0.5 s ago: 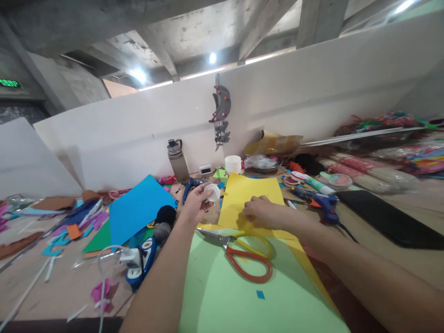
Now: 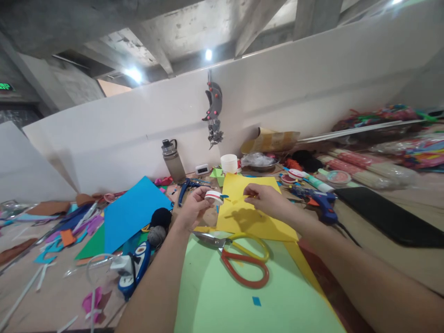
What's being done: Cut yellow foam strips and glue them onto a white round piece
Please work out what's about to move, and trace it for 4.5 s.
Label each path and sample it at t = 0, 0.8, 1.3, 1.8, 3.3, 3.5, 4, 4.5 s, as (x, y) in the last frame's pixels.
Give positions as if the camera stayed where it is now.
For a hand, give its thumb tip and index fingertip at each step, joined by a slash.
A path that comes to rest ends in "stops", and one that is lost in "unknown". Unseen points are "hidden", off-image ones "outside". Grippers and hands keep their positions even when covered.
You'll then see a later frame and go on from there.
blue hot glue gun: (321, 201) (317, 199) (315, 198) (318, 166) (256, 193) stops
right hand: (247, 197)/(246, 198) (280, 182)/(284, 185) (313, 206)/(325, 208) (303, 183)/(305, 172) (251, 204)/(253, 211) stops

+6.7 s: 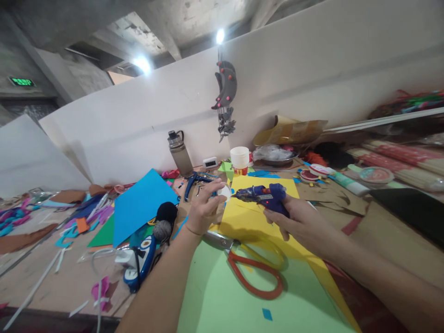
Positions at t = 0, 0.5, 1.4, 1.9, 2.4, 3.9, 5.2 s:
left hand: (221, 200)/(228, 201) (217, 194)/(223, 195) (222, 194)/(220, 191) (222, 194)/(220, 190) (217, 194)/(219, 191) (220, 198)/(228, 200) (221, 200)/(229, 202)
right hand: (263, 209)/(270, 218) (266, 204)/(270, 210) (263, 205)/(264, 211) (263, 205)/(265, 212) (263, 206)/(266, 214) (266, 211)/(271, 214) (267, 210)/(271, 213)

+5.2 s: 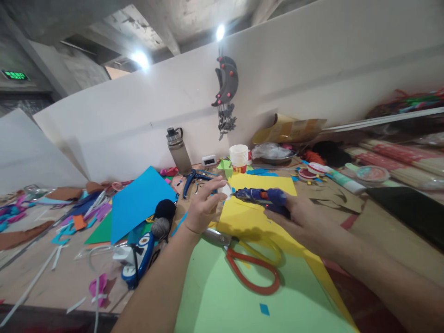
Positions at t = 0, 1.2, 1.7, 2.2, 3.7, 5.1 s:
white round piece with red stripe: (224, 191) (208, 178) (210, 180) (211, 182) (229, 198) (229, 197)
blue hot glue gun: (268, 198) (334, 194) (335, 201) stops
left hand: (219, 197)/(227, 199) (210, 181)/(208, 178) (211, 183)/(209, 180) (213, 184)/(210, 180) (230, 202)/(228, 195) (234, 198)/(235, 194)
right hand: (265, 208)/(269, 210) (322, 178)/(319, 189) (298, 193)/(306, 199) (241, 204)/(237, 203) (246, 191)/(241, 195) (246, 192)/(241, 195)

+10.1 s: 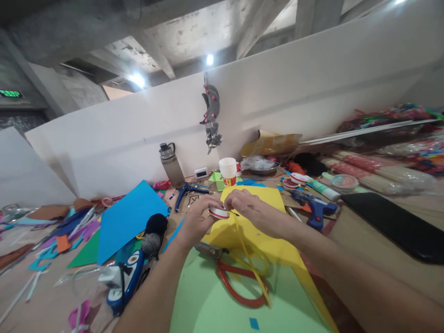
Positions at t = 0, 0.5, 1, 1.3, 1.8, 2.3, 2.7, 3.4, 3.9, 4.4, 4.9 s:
white round piece with red stripe: (219, 213) (218, 212) (213, 205) (193, 195) (177, 195) (179, 198) (182, 194) (180, 197) (178, 196) (183, 197) (185, 198)
scissors with red and yellow handles: (227, 264) (227, 264) (227, 264) (227, 264) (226, 262) (219, 215) (224, 214) (228, 209) (229, 209) (229, 214) (230, 216)
thin yellow foam strip: (245, 246) (241, 234) (238, 234) (215, 203) (196, 201) (195, 204) (204, 205) (190, 188) (188, 185) (195, 185) (197, 186)
left hand: (224, 213)/(223, 211) (224, 212)/(223, 210) (218, 207)/(215, 200) (198, 195)/(197, 194) (179, 189)/(177, 189) (183, 192)/(179, 190) (188, 192)/(184, 188) (184, 192)/(181, 188) (180, 193)/(179, 189) (186, 195)/(184, 190) (188, 194)/(186, 191)
right hand: (230, 200)/(227, 212) (229, 200)/(228, 211) (238, 185)/(236, 187) (228, 214)/(228, 219) (246, 270)/(227, 257) (225, 229)/(208, 201) (222, 220)/(216, 212) (226, 213)/(223, 207) (226, 213)/(219, 206) (224, 219)/(215, 210) (225, 222)/(215, 209)

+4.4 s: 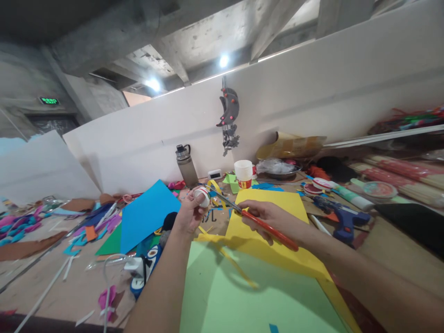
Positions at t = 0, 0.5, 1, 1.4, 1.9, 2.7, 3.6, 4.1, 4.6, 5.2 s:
right hand: (242, 220)/(233, 210) (243, 223)/(232, 210) (242, 217)/(237, 212) (240, 212)/(248, 217) (242, 210)/(248, 216) (241, 213)/(249, 219) stops

